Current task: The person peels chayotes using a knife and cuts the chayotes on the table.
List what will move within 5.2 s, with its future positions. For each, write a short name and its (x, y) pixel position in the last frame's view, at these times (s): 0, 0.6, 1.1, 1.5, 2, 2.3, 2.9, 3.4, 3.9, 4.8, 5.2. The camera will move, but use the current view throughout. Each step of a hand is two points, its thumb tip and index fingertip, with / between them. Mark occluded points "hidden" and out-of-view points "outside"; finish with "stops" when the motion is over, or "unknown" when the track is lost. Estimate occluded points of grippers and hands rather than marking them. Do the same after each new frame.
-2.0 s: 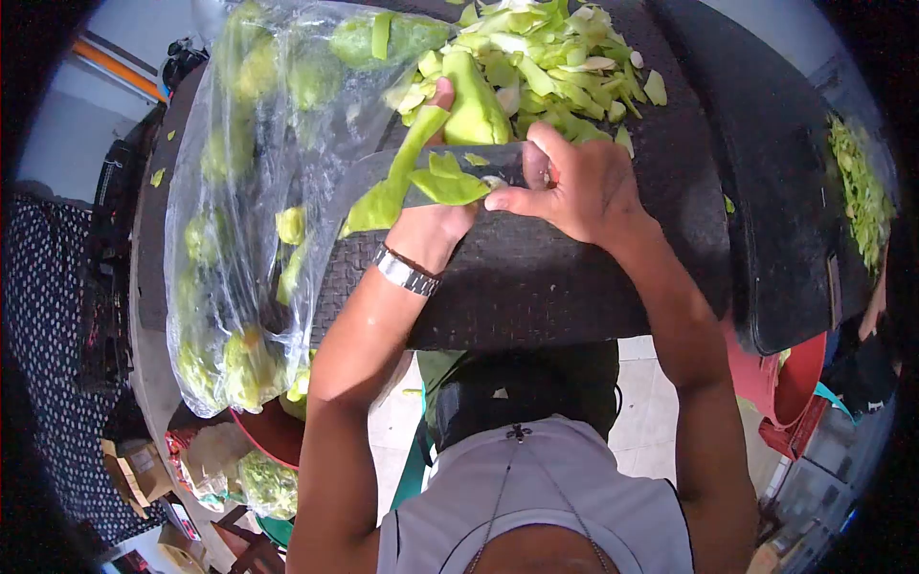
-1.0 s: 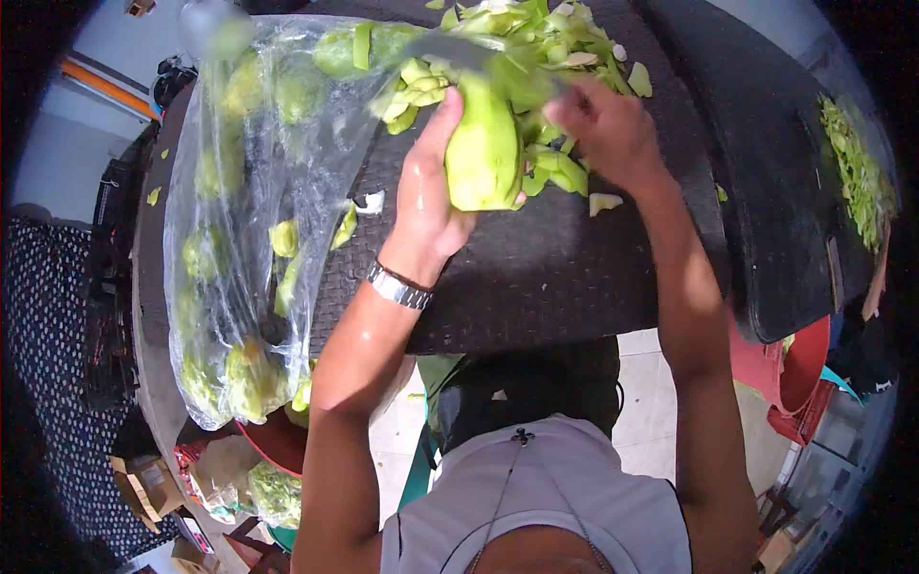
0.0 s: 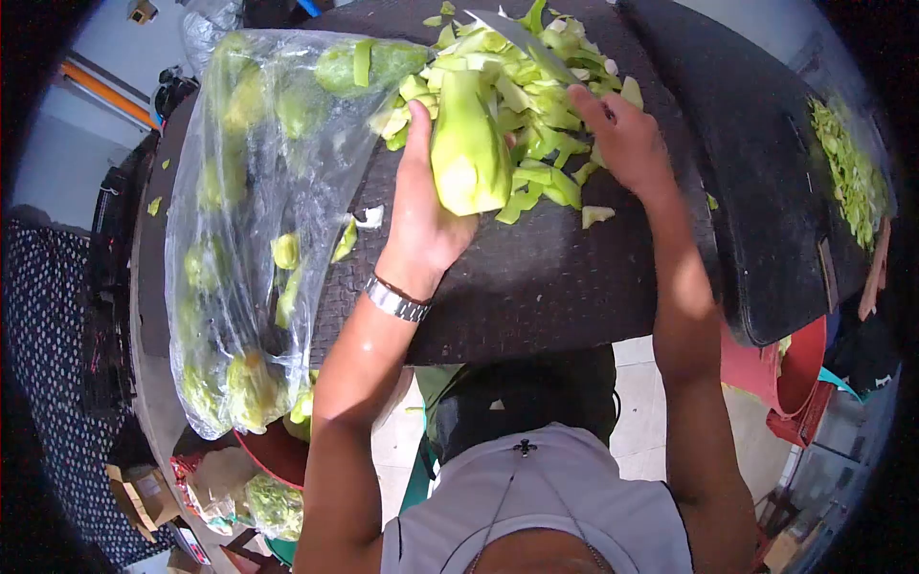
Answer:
peeled pale green chayote: (468, 143) (445, 147) (435, 144) (446, 135) (454, 139) (470, 157) (498, 155) (500, 161) (464, 143) (449, 132) (448, 151)
large knife with red-orange handle: (546, 60) (436, 211) (511, 97) (443, 183) (525, 65) (479, 115) (555, 64) (518, 102) (521, 80) (446, 174) (476, 130)
left hand: (409, 106)/(479, 106) (398, 107)/(463, 105) (382, 101)/(442, 95) (404, 115)/(455, 104) (397, 105)/(462, 97) (476, 138)/(485, 122) (517, 201)/(521, 129) (522, 199)/(510, 132) (451, 122)/(474, 112) (400, 109)/(450, 102) (398, 112)/(449, 105)
right hand: (571, 94)/(599, 124) (473, 235)/(515, 191) (536, 138)/(576, 132) (485, 212)/(522, 187) (554, 109)/(576, 128) (514, 154)/(548, 162) (576, 105)/(600, 111) (551, 133)/(583, 129) (558, 112)/(587, 141) (495, 204)/(531, 181) (510, 161)/(550, 154)

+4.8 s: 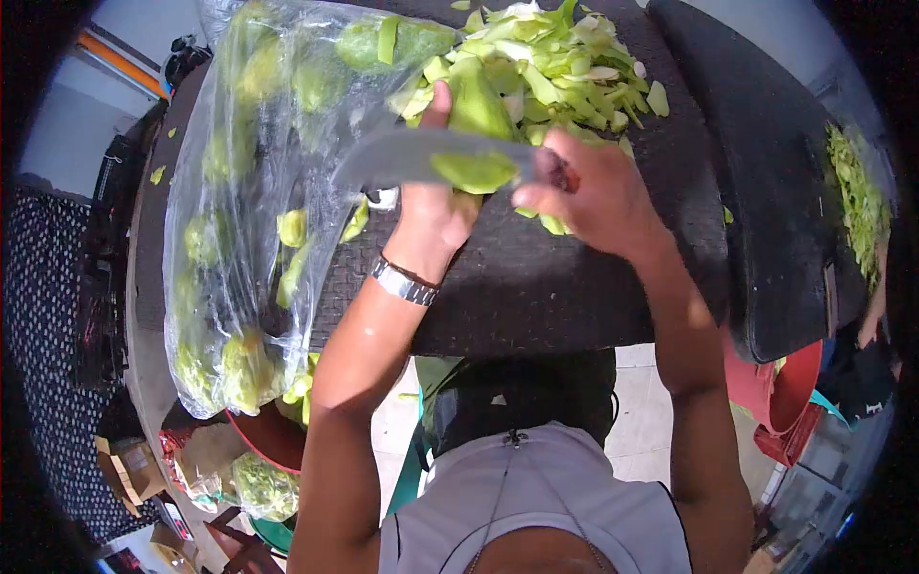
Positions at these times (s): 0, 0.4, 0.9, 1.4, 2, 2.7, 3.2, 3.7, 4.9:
peeled pale green chayote: (478, 118) (476, 137) (493, 119) (498, 120) (485, 119) (474, 129) (483, 134) (493, 147) (486, 132)
large knife with red-orange handle: (471, 161) (504, 118) (482, 150) (470, 154) (592, 52) (454, 199) (506, 117) (513, 94) (543, 62)
left hand: (429, 88)/(480, 87) (427, 91)/(480, 89) (435, 99)/(481, 94) (448, 96)/(496, 95) (434, 84)/(500, 85) (445, 104)/(491, 105) (448, 94)/(490, 91) (454, 101)/(507, 108) (445, 92)/(496, 94)
right hand: (520, 197)/(558, 176) (539, 153)/(577, 151) (523, 184)/(564, 170) (519, 185)/(553, 171) (615, 91)/(634, 113) (491, 223)/(526, 171) (545, 157)/(586, 149) (553, 139)/(592, 140) (562, 122)/(584, 131)

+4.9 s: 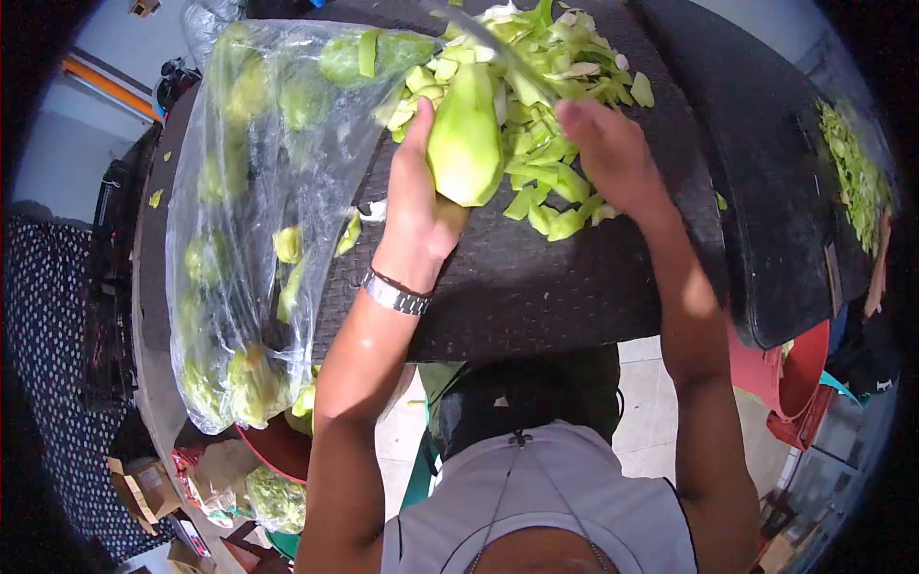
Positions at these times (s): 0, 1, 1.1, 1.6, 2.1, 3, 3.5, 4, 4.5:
peeled pale green chayote: (465, 138) (471, 133) (483, 138) (484, 157) (476, 144) (495, 129) (494, 127) (452, 134) (442, 147)
large knife with red-orange handle: (517, 63) (567, 45) (562, 54) (512, 105) (485, 91) (476, 131) (555, 63) (595, 73) (516, 103)
left hand: (421, 102)/(473, 99) (430, 98)/(483, 98) (458, 113)/(496, 111) (484, 144)/(498, 119) (445, 99)/(486, 102) (523, 176)/(497, 122) (531, 164)/(497, 117) (362, 98)/(464, 88) (386, 99)/(448, 100)
right hand: (540, 122)/(565, 129) (591, 87)/(610, 120) (588, 92)/(594, 129) (564, 135)/(569, 153) (506, 168)/(545, 153) (512, 172)/(558, 161) (579, 98)/(610, 119) (615, 75)/(578, 143) (549, 107)/(518, 186)

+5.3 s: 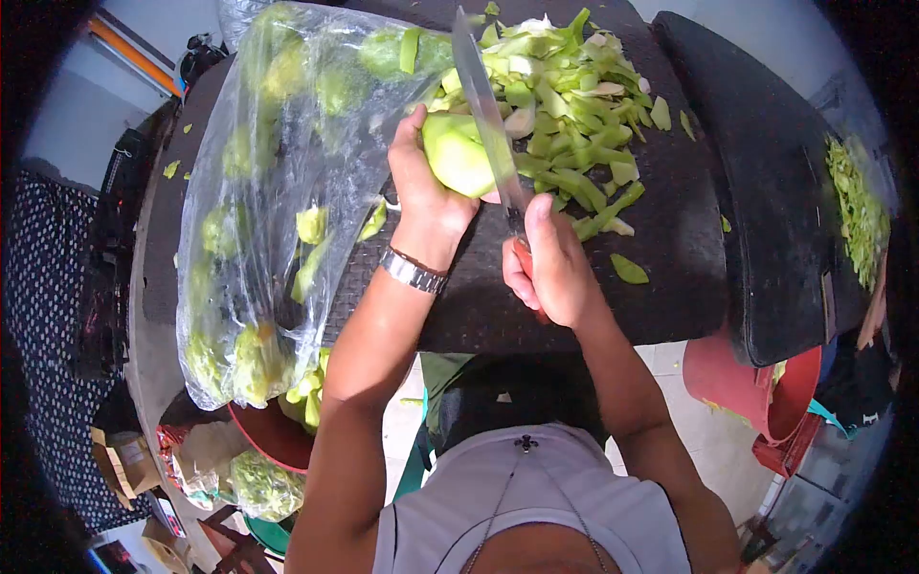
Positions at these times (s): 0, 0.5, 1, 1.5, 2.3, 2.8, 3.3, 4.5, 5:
peeled pale green chayote: (462, 152) (466, 152) (469, 154) (477, 161) (513, 255) (523, 256) (518, 256) (527, 253) (524, 251)
large knife with red-orange handle: (497, 146) (504, 144) (508, 141) (523, 147) (545, 255) (544, 254) (536, 255) (551, 242) (543, 241)
left hand: (413, 110)/(463, 105) (418, 107)/(455, 106) (424, 103)/(455, 106) (428, 93)/(455, 94) (516, 279)/(531, 208) (486, 284)/(507, 213) (497, 289)/(509, 220) (524, 288)/(515, 211) (526, 293)/(508, 212)
right hand: (529, 193)/(482, 205) (530, 195)/(487, 207) (527, 197)/(489, 207) (541, 209)/(496, 204) (567, 294)/(576, 284) (580, 293)/(585, 276) (596, 272)/(586, 240) (612, 283)/(633, 214) (572, 263)/(598, 228)

